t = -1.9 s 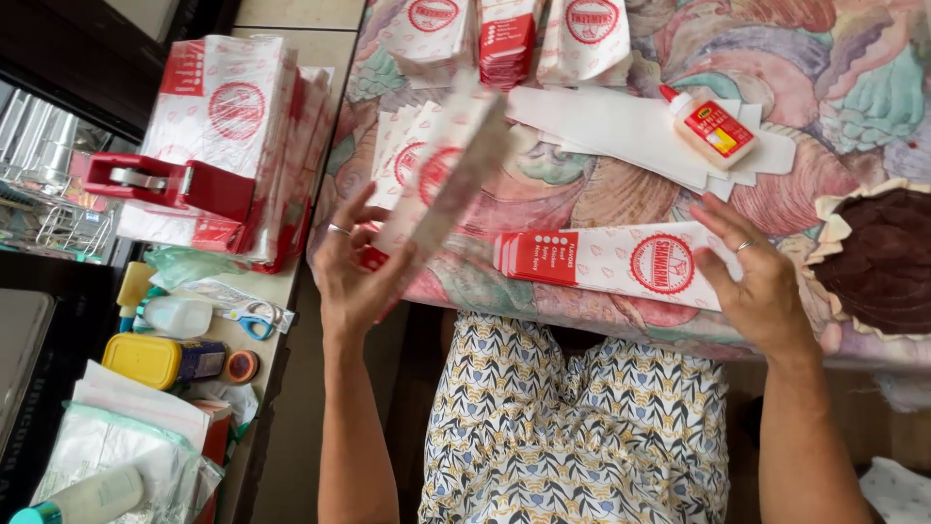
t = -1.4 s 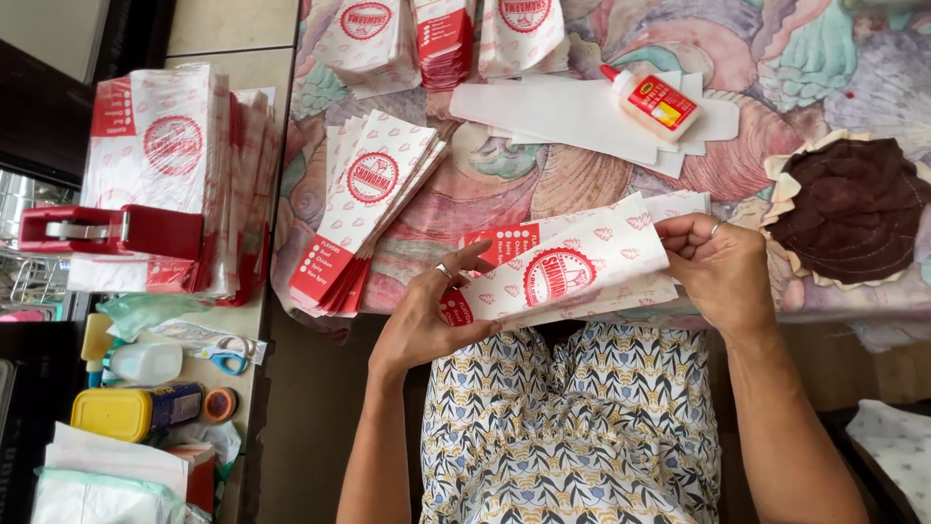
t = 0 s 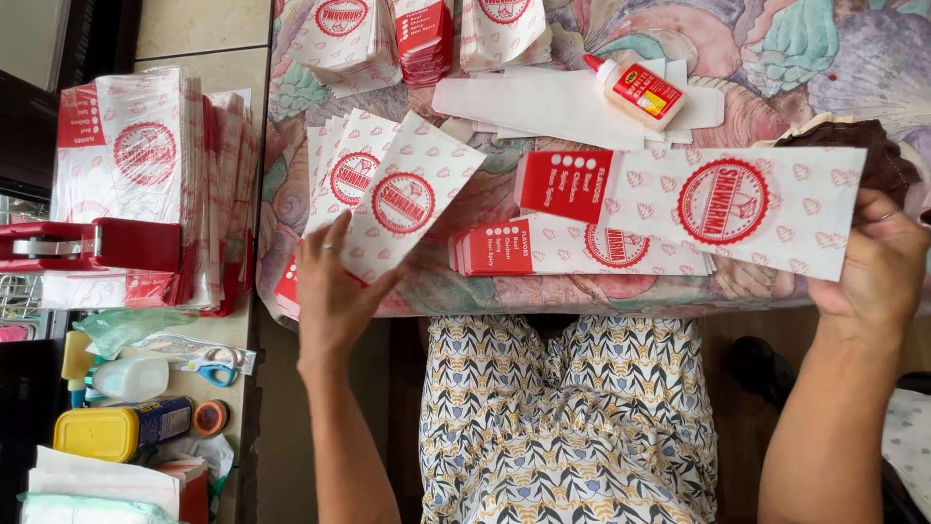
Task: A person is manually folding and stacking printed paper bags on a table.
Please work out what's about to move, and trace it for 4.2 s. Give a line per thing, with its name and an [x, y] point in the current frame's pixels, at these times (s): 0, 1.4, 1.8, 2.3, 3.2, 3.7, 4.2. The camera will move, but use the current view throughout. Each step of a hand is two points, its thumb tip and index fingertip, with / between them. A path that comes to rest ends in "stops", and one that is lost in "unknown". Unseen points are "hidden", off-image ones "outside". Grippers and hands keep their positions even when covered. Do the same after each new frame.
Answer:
red and white printed paper bag: [396, 208] [391, 218] [391, 218] [391, 218] [408, 182] [550, 256] [546, 260]
red and white printed paper bag: [691, 201] [611, 226] hidden hidden hidden hidden hidden
red and white printed paper bag: hidden [847, 238] [617, 219] [599, 228] [579, 242] hidden hidden
left hand: [403, 272]/[346, 210] [539, 267]/[530, 254] [525, 291]/[493, 243] [541, 297]/[546, 193] [389, 228]/[384, 226] [511, 329]/[490, 232] [506, 330]/[492, 250]
right hand: [810, 215]/[828, 200] [904, 255]/[922, 205] [719, 213]/[736, 194] [629, 285]/[629, 179] [608, 253]/[607, 183] [627, 219]/[632, 202] [645, 218]/[635, 207]

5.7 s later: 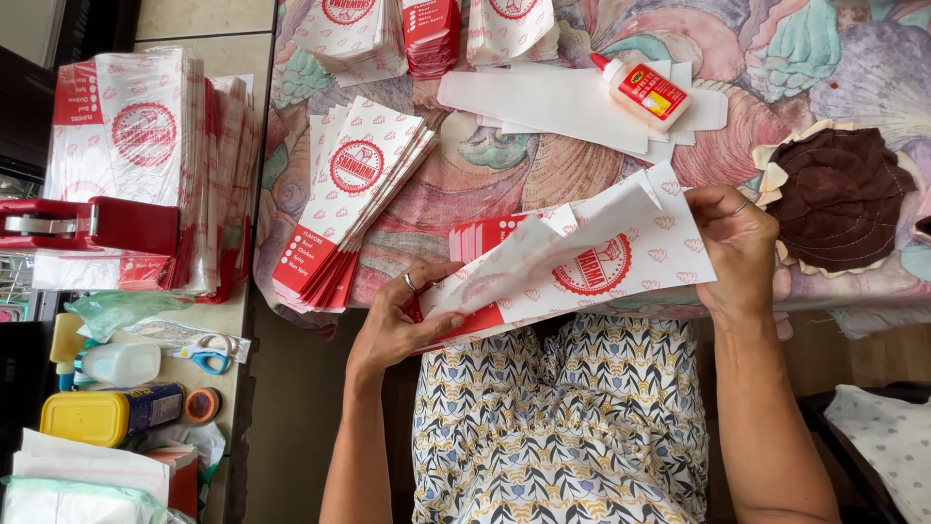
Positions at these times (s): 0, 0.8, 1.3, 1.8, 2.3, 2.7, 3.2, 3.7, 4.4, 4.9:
red and white printed paper bag: [502, 274] [475, 286] [330, 286] [552, 276] [544, 279] [343, 298] [539, 291] [509, 296] [296, 328] [389, 322]
red and white printed paper bag: [589, 262] [628, 236] [610, 242] [655, 217] hidden hidden hidden hidden hidden hidden
red and white printed paper bag: hidden hidden hidden hidden [656, 249] [611, 237] [606, 218] [606, 218] hidden hidden
red and white printed paper bag: hidden hidden hidden hidden hidden hidden hidden [643, 261] [610, 248] [639, 242]
red and white printed paper bag: hidden hidden hidden hidden hidden hidden hidden hidden [401, 284] [508, 311]
left hand: [461, 317]/[460, 269] [426, 335]/[425, 278] [312, 351]/[281, 291] [513, 332]/[505, 250] [503, 333]/[497, 255] [325, 361]/[299, 301] [488, 351]/[483, 270] [463, 345]/[462, 277] [288, 392]/[256, 343] [360, 378]/[343, 318]
right hand: [666, 219]/[683, 194] [666, 239]/[672, 212] [720, 234]/[719, 224] [640, 261]/[650, 245] [663, 247]/[666, 228] [708, 241]/[716, 220] [623, 266]/[632, 243] [672, 261]/[684, 231] [717, 226]/[716, 215] [737, 218]/[727, 203]

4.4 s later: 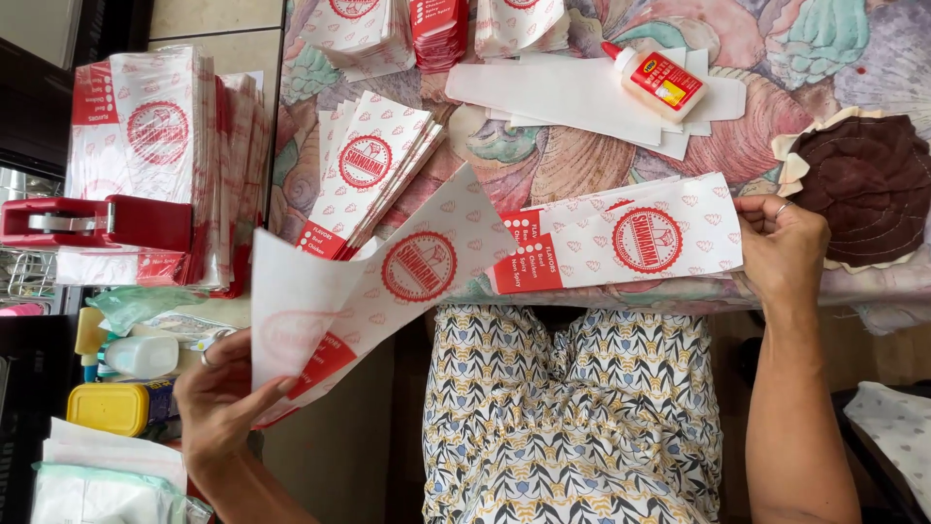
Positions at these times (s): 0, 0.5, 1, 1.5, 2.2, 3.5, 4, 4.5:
red and white printed paper bag: [303, 320] [393, 314] [385, 296] [497, 246] [618, 231] [591, 226] [591, 226] hidden
red and white printed paper bag: [618, 240] [646, 234] hidden hidden hidden hidden hidden hidden
red and white printed paper bag: [407, 277] [513, 304] [606, 249] [636, 227] hidden hidden hidden hidden
red and white printed paper bag: [358, 175] [358, 175] [358, 175] [358, 175] [358, 175] [342, 173] [341, 190] [540, 258]
left hand: [296, 382]/[264, 334] [365, 369]/[348, 310] [348, 348]/[332, 284] [428, 317]/[423, 230] [553, 268]/[582, 193] [393, 213]/[322, 171] [360, 238]/[309, 216] [485, 324]/[481, 241]
right hand: [729, 217]/[729, 206] [748, 208]/[738, 192] [712, 229]/[719, 211] [745, 213]/[739, 197] [695, 230]/[709, 171] [637, 259]/[675, 186] [652, 240]/[684, 194] [625, 228]/[637, 203]

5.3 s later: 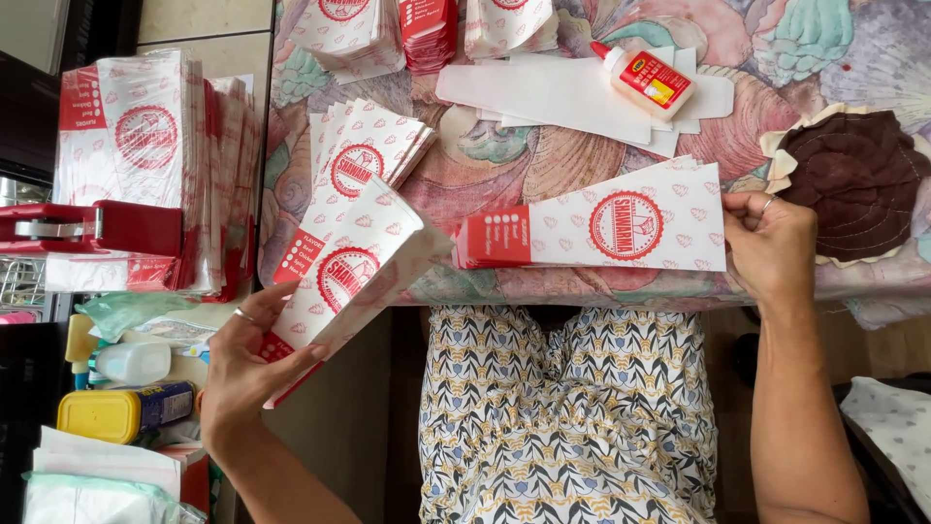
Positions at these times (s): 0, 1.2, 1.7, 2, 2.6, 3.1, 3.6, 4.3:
red and white printed paper bag: [346, 279] [356, 306] [523, 288] [511, 292] [449, 300] [502, 297] [384, 305] [518, 292]
red and white printed paper bag: hidden [600, 236] [597, 211] [597, 211] hidden hidden hidden hidden
red and white printed paper bag: hidden hidden hidden [616, 251] [609, 218] [609, 218] hidden hidden
red and white printed paper bag: hidden hidden hidden hidden hidden [610, 262] [608, 219] [608, 219]
left hand: [329, 349]/[303, 288] [332, 370]/[314, 314] [468, 355]/[463, 282] [458, 361]/[451, 286] [405, 379]/[387, 301] [453, 363]/[444, 288] [351, 371]/[333, 309] [466, 368]/[461, 286]
right hand: [717, 207]/[719, 200] [716, 214]/[717, 199] [611, 265]/[614, 242] [638, 247]/[628, 227] [644, 230]/[653, 214] [630, 252]/[627, 235] [738, 205]/[737, 192] [622, 257]/[611, 222]

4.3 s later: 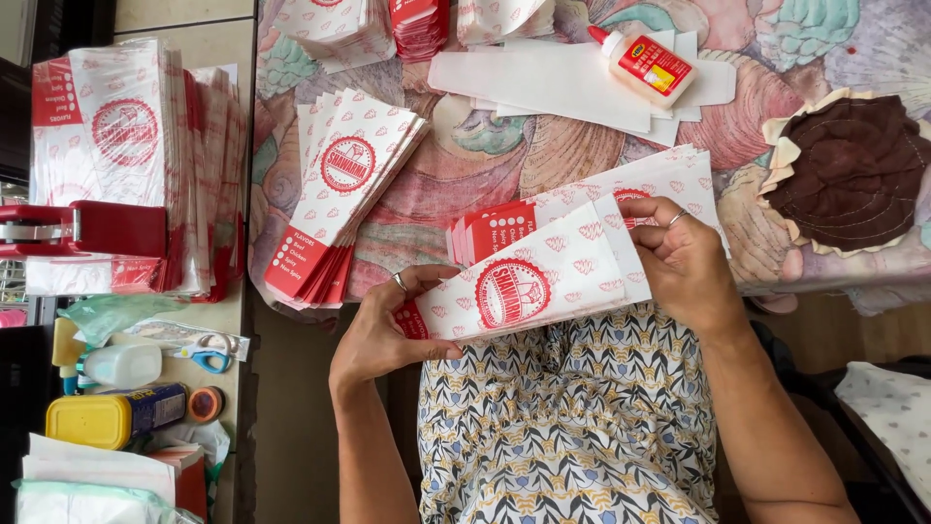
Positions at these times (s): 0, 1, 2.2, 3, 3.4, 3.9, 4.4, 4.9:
red and white printed paper bag: [512, 288] [507, 288] [518, 234] [566, 198] stops
red and white printed paper bag: [623, 250] [602, 208] hidden hidden hidden hidden hidden hidden
red and white printed paper bag: hidden hidden [791, 203] [641, 234] [594, 253] [570, 252] [557, 255] [550, 260]
left hand: [461, 364]/[455, 280] [454, 360]/[446, 279] [480, 313]/[472, 222] [587, 312]/[567, 192] [536, 317]/[521, 247] [531, 324]/[514, 264] [512, 308]/[497, 272] [504, 318]/[490, 270]
right hand: [619, 248]/[607, 211] [582, 259]/[585, 237] [775, 200]/[770, 188] [733, 246]/[749, 200] [664, 232]/[672, 200] [654, 222]/[658, 205] [643, 227]/[657, 202] [657, 223]/[667, 198]

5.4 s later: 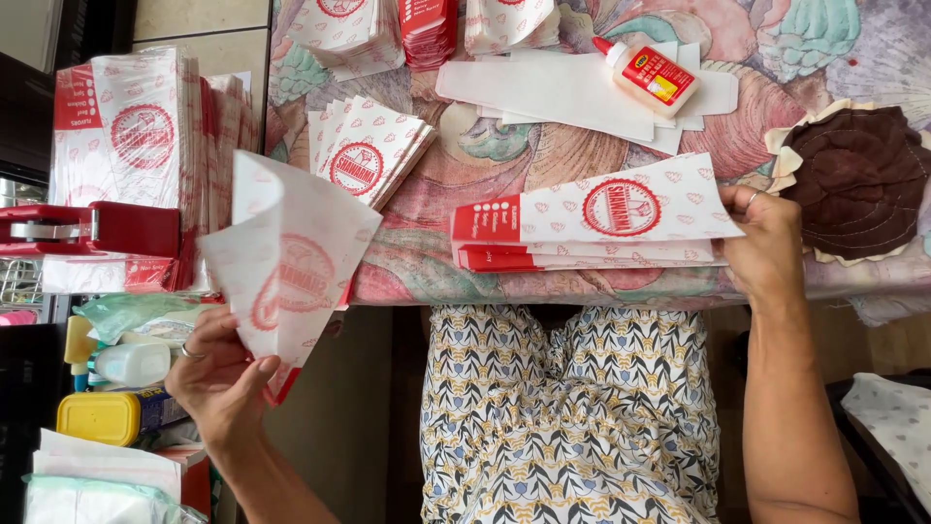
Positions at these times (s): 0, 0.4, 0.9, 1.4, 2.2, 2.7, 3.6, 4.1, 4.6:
red and white printed paper bag: [288, 269] [563, 198] [613, 218] [576, 224] [559, 227] [559, 227] [559, 227] [559, 227] hidden
red and white printed paper bag: [596, 210] [645, 236] hidden hidden hidden hidden hidden hidden hidden
red and white printed paper bag: [355, 167] [355, 167] [355, 167] [355, 167] [325, 183] [455, 228] [523, 278] [457, 308] [428, 313]
red and white printed paper bag: hidden hidden hidden hidden hidden hidden [638, 236] [578, 277] [594, 228]
left hand: [279, 353]/[249, 327] [492, 271]/[492, 212] [567, 275]/[562, 209] [538, 270]/[551, 201] [347, 229]/[285, 183] [404, 280]/[383, 209] [471, 329]/[455, 244] [409, 356]/[391, 283] [372, 378]/[349, 301]
right hand: [697, 215]/[700, 196] [725, 218]/[717, 214] [727, 191]/[733, 170] [621, 278]/[600, 174] [575, 279]/[569, 192] [616, 199]/[613, 166] [632, 232]/[642, 215] [656, 234]/[659, 209] [679, 203]/[682, 191]

